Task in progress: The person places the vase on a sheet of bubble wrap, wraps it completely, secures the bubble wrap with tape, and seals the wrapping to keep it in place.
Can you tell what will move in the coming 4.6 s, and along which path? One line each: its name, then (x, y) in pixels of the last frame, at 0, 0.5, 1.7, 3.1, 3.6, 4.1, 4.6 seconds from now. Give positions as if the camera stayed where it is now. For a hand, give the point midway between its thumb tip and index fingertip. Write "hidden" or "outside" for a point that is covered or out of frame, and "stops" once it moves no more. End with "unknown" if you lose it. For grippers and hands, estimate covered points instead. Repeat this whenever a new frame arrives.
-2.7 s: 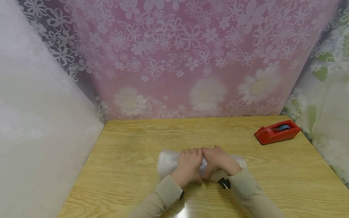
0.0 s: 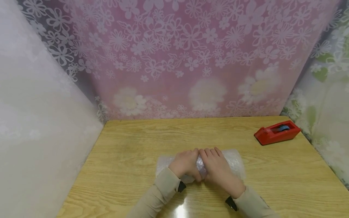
right hand: (204, 164) (204, 164) (206, 166) (208, 162) (211, 155) (214, 162) (210, 155)

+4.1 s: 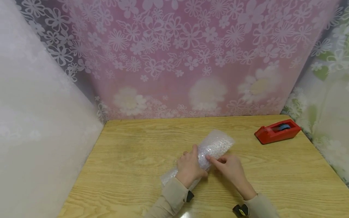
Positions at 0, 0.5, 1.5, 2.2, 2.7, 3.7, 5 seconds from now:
right hand: (215, 161) (210, 155) (207, 153) (218, 145) (256, 134) (270, 133) (270, 135)

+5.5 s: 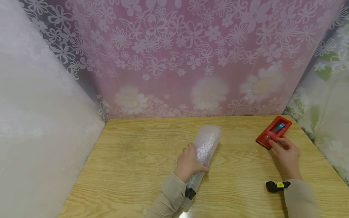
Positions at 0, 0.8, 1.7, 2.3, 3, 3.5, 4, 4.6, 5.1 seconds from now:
red tape dispenser: (274, 132) (268, 135) stops
right hand: (274, 139) (279, 145) (289, 144) (284, 148) (279, 146) (278, 145) (278, 145) (277, 144) (278, 149)

